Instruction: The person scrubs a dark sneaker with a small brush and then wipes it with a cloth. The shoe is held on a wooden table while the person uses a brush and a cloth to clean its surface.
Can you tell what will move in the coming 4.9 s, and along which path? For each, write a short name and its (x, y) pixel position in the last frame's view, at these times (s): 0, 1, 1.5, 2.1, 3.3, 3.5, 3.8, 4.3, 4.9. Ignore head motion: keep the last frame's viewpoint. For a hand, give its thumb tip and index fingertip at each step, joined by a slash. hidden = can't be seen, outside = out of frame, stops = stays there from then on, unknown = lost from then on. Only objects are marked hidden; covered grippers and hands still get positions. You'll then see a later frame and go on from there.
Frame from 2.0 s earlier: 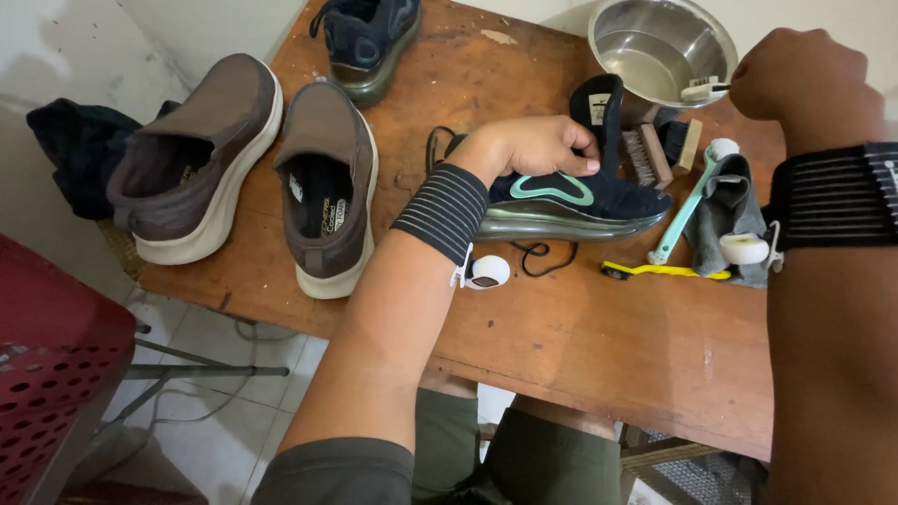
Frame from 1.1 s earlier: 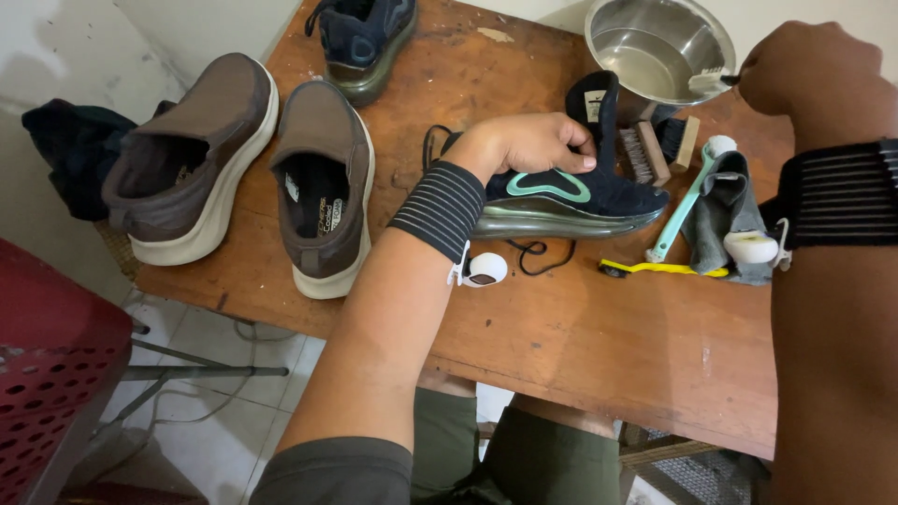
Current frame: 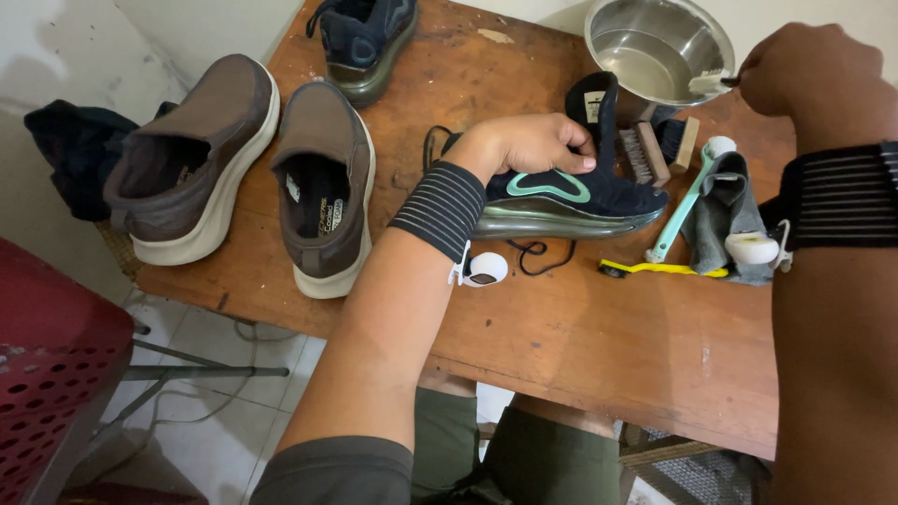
small white-headed scrub brush: (718, 83) (682, 117) (653, 177) (660, 175) (654, 184) (623, 198) (654, 187) (637, 198) (628, 196)
right hand: (754, 70)/(753, 80) (729, 123)/(706, 104) (702, 171)/(670, 167) (709, 171)/(679, 170) (699, 182)/(671, 175) (668, 195)/(636, 186) (697, 184)/(676, 173) (682, 192)/(654, 185) (675, 187)/(644, 182)

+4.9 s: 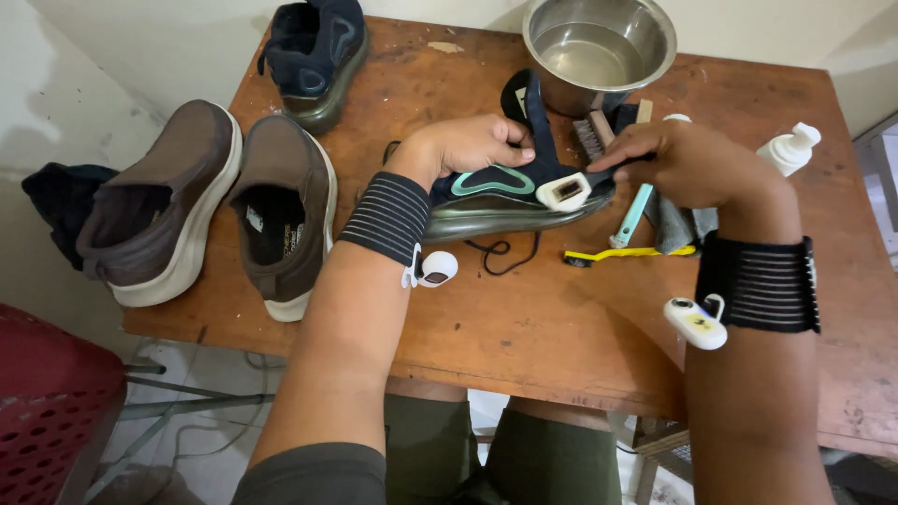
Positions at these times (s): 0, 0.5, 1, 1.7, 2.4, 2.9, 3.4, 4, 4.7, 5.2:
small white-headed scrub brush: (578, 188) (587, 181) (584, 174) (575, 174) (564, 169) (575, 182) (566, 192) (570, 194) (573, 196) (617, 180)
left hand: (532, 158)/(539, 161) (533, 158)/(538, 162) (535, 159)/(539, 165) (535, 156)/(538, 164) (527, 148)/(535, 143) (531, 151)/(537, 153) stops
right hand: (621, 174)/(591, 172) (631, 171)/(605, 165) (625, 172)/(601, 161) (620, 171)/(594, 160) (608, 167)/(577, 154) (625, 180)/(595, 172) (608, 183)/(578, 176) (615, 185)/(582, 175) (617, 187)/(586, 179) (661, 174)/(633, 163)

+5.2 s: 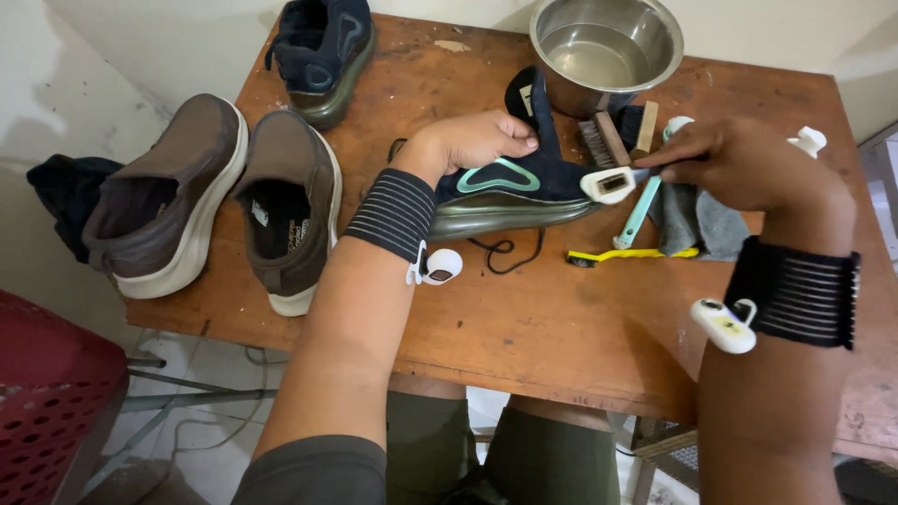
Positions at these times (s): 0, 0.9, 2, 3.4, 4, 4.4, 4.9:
small white-headed scrub brush: (622, 181) (582, 173) (597, 169) (604, 167) (625, 175) (581, 194) (629, 171)
left hand: (536, 147)/(544, 154) (537, 148)/(544, 156) (541, 144)/(544, 144) (535, 116)/(543, 158) (535, 152)/(542, 155) stops
right hand: (667, 176)/(638, 165) (624, 167)/(598, 161) (638, 171)/(612, 160) (651, 167)/(624, 155) (671, 169)/(637, 158) (627, 181)/(593, 178) (676, 166)/(644, 158)

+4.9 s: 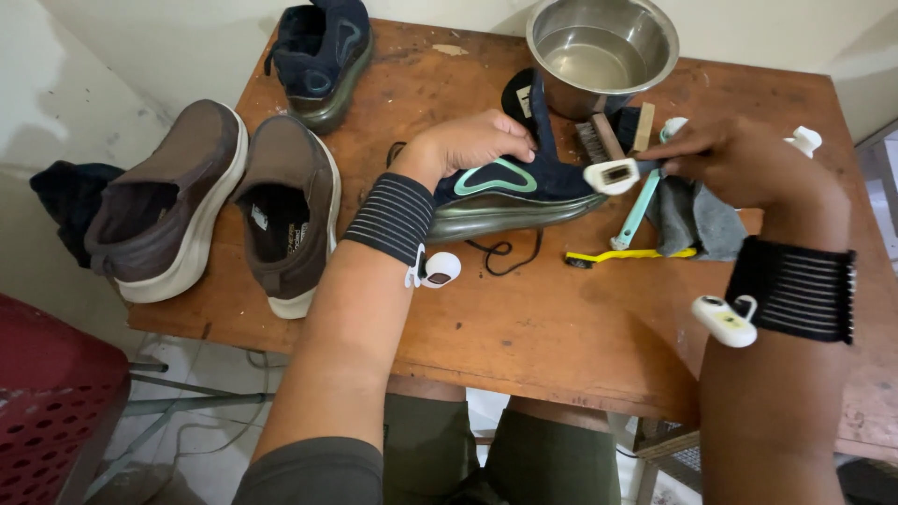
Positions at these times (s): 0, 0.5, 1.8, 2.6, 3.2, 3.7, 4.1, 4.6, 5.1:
small white-headed scrub brush: (626, 173) (604, 176) (594, 167) (614, 173) (579, 190) (611, 178) (610, 180) (578, 191) (629, 170)
right hand: (672, 166)/(640, 159) (650, 165)/(620, 157) (639, 167)/(609, 157) (654, 170)/(627, 162) (626, 181)/(592, 172) (651, 169)/(623, 162) (652, 167)/(622, 161) (623, 182)/(591, 173) (673, 167)/(644, 159)

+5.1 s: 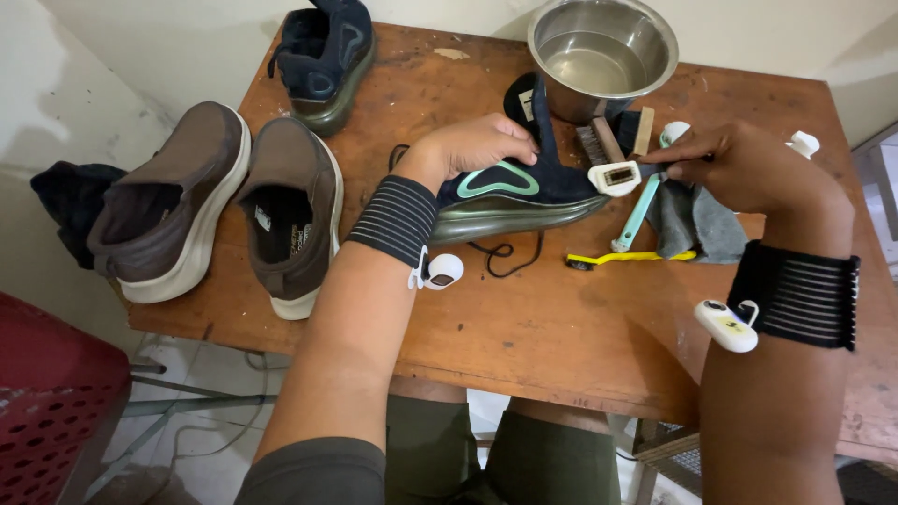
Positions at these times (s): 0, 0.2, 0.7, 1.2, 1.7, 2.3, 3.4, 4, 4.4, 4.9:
small white-headed scrub brush: (629, 174) (594, 175) (538, 158) (539, 162) (561, 164) (567, 173) (564, 197) (582, 194) (615, 182) (576, 205)
left hand: (536, 158)/(542, 164) (535, 158)/(543, 165) (535, 128)/(539, 144) (535, 128)/(531, 154) (535, 127)/(541, 155) (536, 129)/(543, 154) (534, 136)/(542, 153) stops
right hand: (672, 171)/(644, 163) (633, 173)/(607, 163) (578, 168)/(555, 145) (581, 171)/(555, 149) (607, 171)/(578, 154) (615, 178)/(588, 164) (608, 186)/(580, 179) (628, 185)/(599, 174) (655, 173)/(626, 168) (621, 193)/(590, 186)

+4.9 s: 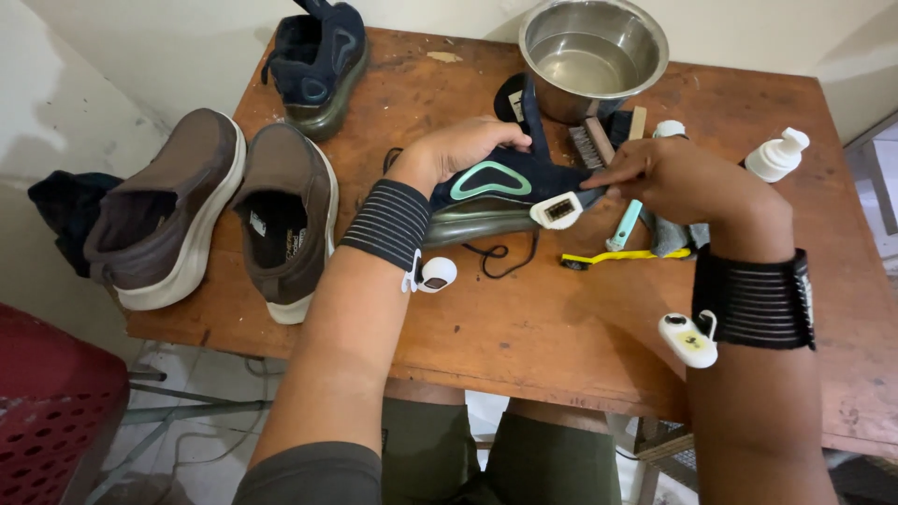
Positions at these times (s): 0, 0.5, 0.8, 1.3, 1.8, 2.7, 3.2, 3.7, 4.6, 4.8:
small white-headed scrub brush: (570, 205) (617, 188) (606, 184) (562, 174) (572, 173) (567, 160) (550, 157) (541, 157) (559, 160) (531, 158)
left hand: (527, 138)/(534, 156) (528, 135)/(535, 152) (528, 135)/(534, 149) (526, 129)/(537, 152) (502, 165)/(502, 170) (519, 162)/(507, 174) (515, 191)/(519, 179) stops
right hand: (614, 192)/(583, 186) (664, 178)/(630, 174) (642, 171)/(618, 166) (606, 171)/(579, 160) (613, 173)/(585, 164) (613, 165)/(582, 151) (592, 166)/(564, 147) (583, 167)/(556, 148) (604, 166)/(576, 153) (573, 167)/(549, 148)

